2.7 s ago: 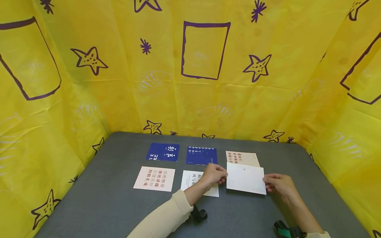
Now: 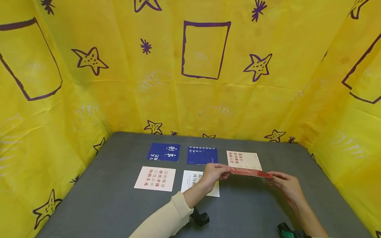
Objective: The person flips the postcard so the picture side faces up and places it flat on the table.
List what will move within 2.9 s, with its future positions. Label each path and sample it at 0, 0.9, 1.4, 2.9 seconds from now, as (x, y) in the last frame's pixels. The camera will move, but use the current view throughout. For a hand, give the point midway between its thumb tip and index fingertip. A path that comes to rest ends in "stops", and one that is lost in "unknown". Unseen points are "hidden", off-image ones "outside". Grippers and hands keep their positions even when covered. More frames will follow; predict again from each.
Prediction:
red postcard with white back: (249, 173) (248, 176) (249, 179) (248, 186)
left hand: (229, 171) (228, 173) (228, 176) (230, 182)
right hand: (267, 175) (264, 178) (264, 181) (267, 189)

